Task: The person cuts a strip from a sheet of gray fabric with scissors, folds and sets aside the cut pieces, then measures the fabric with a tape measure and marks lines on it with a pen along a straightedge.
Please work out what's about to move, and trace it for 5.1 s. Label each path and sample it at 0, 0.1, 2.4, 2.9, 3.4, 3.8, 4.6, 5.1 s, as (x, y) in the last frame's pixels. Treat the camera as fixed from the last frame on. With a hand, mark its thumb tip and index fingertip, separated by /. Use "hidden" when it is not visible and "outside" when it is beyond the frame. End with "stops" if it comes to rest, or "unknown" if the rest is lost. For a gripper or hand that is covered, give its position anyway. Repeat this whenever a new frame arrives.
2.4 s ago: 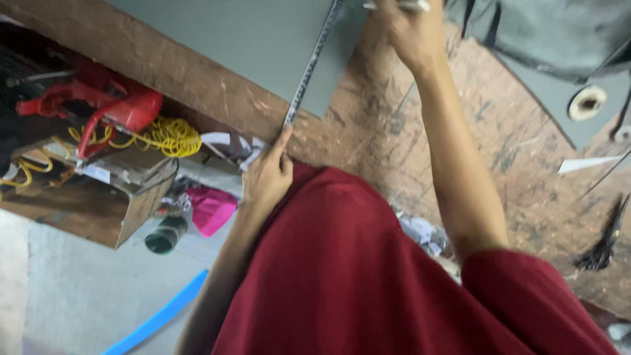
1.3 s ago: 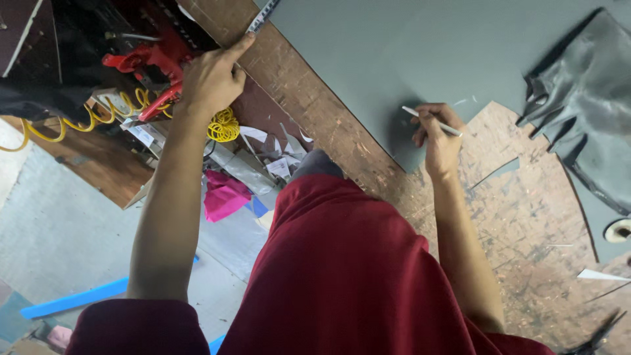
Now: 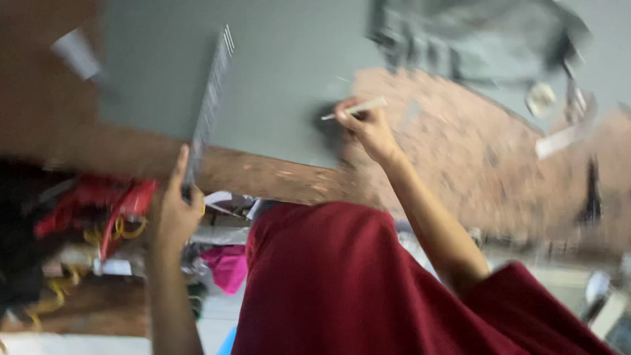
black tape measure: (188, 193) (216, 189) outside stops
white marking pen: (355, 108) (367, 110) hidden hidden (346, 86) (367, 107) (396, 119) (368, 43)
long tan straightedge: hidden hidden hidden outside (261, 83) (270, 91) (280, 95) (297, 97)
left hand: (200, 186)/(182, 141) (227, 184)/(204, 138) (122, 109)/(86, 102) (104, 94)/(75, 85) (131, 50)/(75, 29) (138, 65)/(91, 45) (124, 70)/(79, 52) (233, 44)/(209, 8)
right hand: (344, 114)/(341, 115) (359, 113)/(353, 118) unknown

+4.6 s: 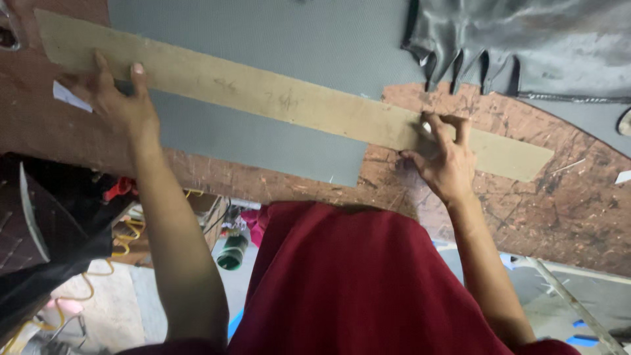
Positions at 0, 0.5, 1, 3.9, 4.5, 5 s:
black tape measure: outside outside outside (329, 222) (139, 175) (102, 146)
white marking pen: (427, 127) (394, 42) (412, 143) hidden (430, 89) (237, 32)
long tan straightedge: (291, 100) (310, 102) stops
left hand: (140, 71)/(98, 55) (235, 49)/(204, 12) (353, 15)/outside (336, 207)/(325, 183) (156, 151)/(89, 150) (127, 87)/(75, 40)
right hand: (404, 155)/(428, 114) (381, 59)/(382, 36) (390, 146)/(391, 129) unknown

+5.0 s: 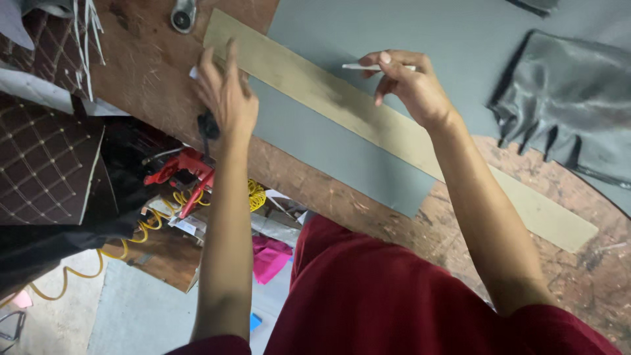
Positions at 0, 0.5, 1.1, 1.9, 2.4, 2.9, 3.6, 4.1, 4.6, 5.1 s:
white marking pen: (377, 67) (330, 53) (346, 81) (485, 214) (450, 237) (434, 222) (349, 137) (344, 131) (354, 135) (357, 130)
long tan straightedge: (392, 131) (380, 124) (368, 123) (393, 136) (435, 160) (483, 168) (556, 180) hidden hidden hidden
left hand: (245, 89)/(234, 44) (237, 83)/(246, 33) (298, 97)/(259, 47) (361, 140)/(383, 107) (371, 122)/(379, 101) unknown
right hand: (385, 57)/(367, 64) (339, 58)/(330, 51) (372, 87)/(354, 78) (483, 228)/(490, 209) (451, 257)/(461, 238) (436, 234)/(432, 231) (356, 148)/(353, 128) (355, 148)/(349, 132) (360, 146)/(357, 136) (362, 142)/(361, 131)

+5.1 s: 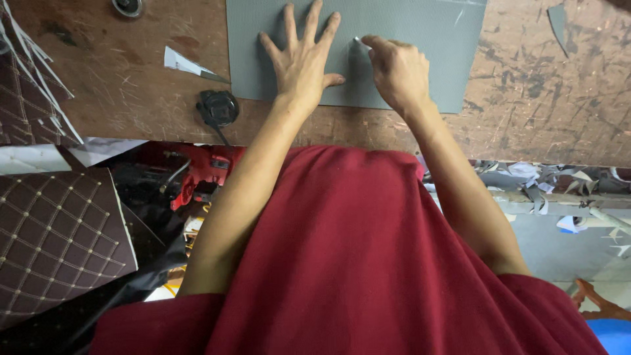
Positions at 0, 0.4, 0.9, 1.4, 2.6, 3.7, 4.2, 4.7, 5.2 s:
white marking pen: (360, 41) (362, 41) (360, 46) (370, 82) (384, 62) (382, 65) (407, 63) (397, 74) (374, 71)
left hand: (339, 81)/(336, 14) (340, 80)/(336, 14) (338, 81)/(335, 14) (338, 91)/(342, 19) (335, 100)/(347, 22) stops
right hand: (371, 52)/(364, 40) (373, 54)/(365, 39) (371, 61)/(362, 50) (376, 92)/(367, 74) (371, 51)/(366, 46) (371, 57)/(367, 51) (391, 57)/(387, 52) (383, 69)/(377, 63) (366, 68)/(365, 56)

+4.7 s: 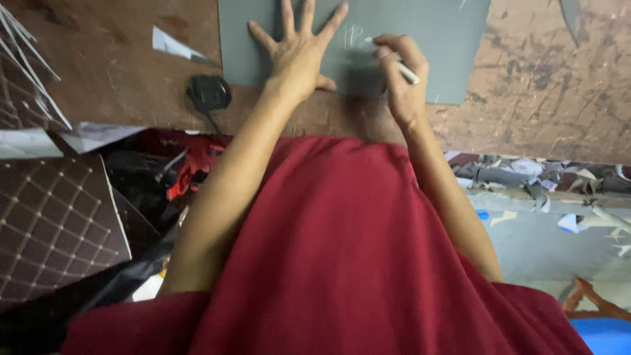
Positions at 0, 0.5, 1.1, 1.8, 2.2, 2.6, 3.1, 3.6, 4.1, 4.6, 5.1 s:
white marking pen: (394, 62) (370, 59) (395, 105) (402, 77) (406, 105) (400, 75) (362, 82) (363, 79) (366, 82) (383, 89) (404, 95)
left hand: (330, 90)/(343, 6) (330, 88)/(344, 8) (340, 84)/(346, 8) (337, 85)/(346, 6) (342, 83)/outside (345, 85)/outside (336, 88)/(350, 21) (336, 91)/(352, 16) (334, 90)/(351, 16) (335, 93)/(349, 20) (333, 66)/(334, 16)
right hand: (379, 57)/(374, 51) (362, 55)/(361, 43) (360, 89)/(352, 43) (364, 67)/(349, 15) (368, 77)/(355, 33) (383, 93)/(379, 54) (352, 79)/(350, 70) (355, 80)/(351, 71) (363, 83)/(358, 74) (384, 94)/(376, 83) (411, 82)/(387, 85)

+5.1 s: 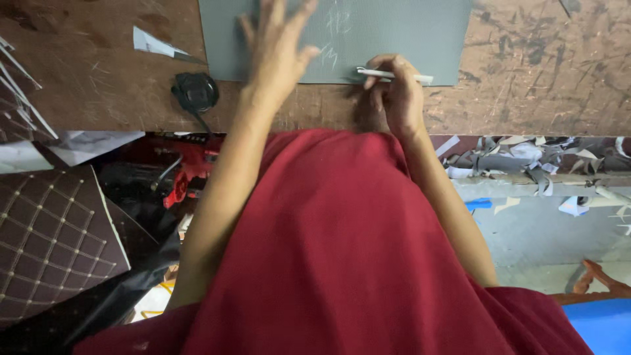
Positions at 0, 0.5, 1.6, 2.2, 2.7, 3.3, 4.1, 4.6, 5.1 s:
white marking pen: (393, 75) (367, 86) (388, 88) (406, 72) (412, 82) (539, 61) hidden hidden (429, 203)
long tan straightedge: hidden hidden hidden hidden hidden hidden hidden outside (423, 46)
left hand: (319, 52)/outside (340, 83)/(359, 37) (337, 86)/(356, 41) (363, 78)/(385, 30) (364, 79)/(388, 31) (382, 53)/(390, 7) (363, 41)/(360, 9) (320, 46)/(305, 24) outside
right hand: (400, 60)/(375, 66) (357, 85)/(351, 75) (378, 83)/(374, 77) (397, 67)/(396, 62) (402, 69)/(400, 63) (523, 50)/(513, 57) unknown

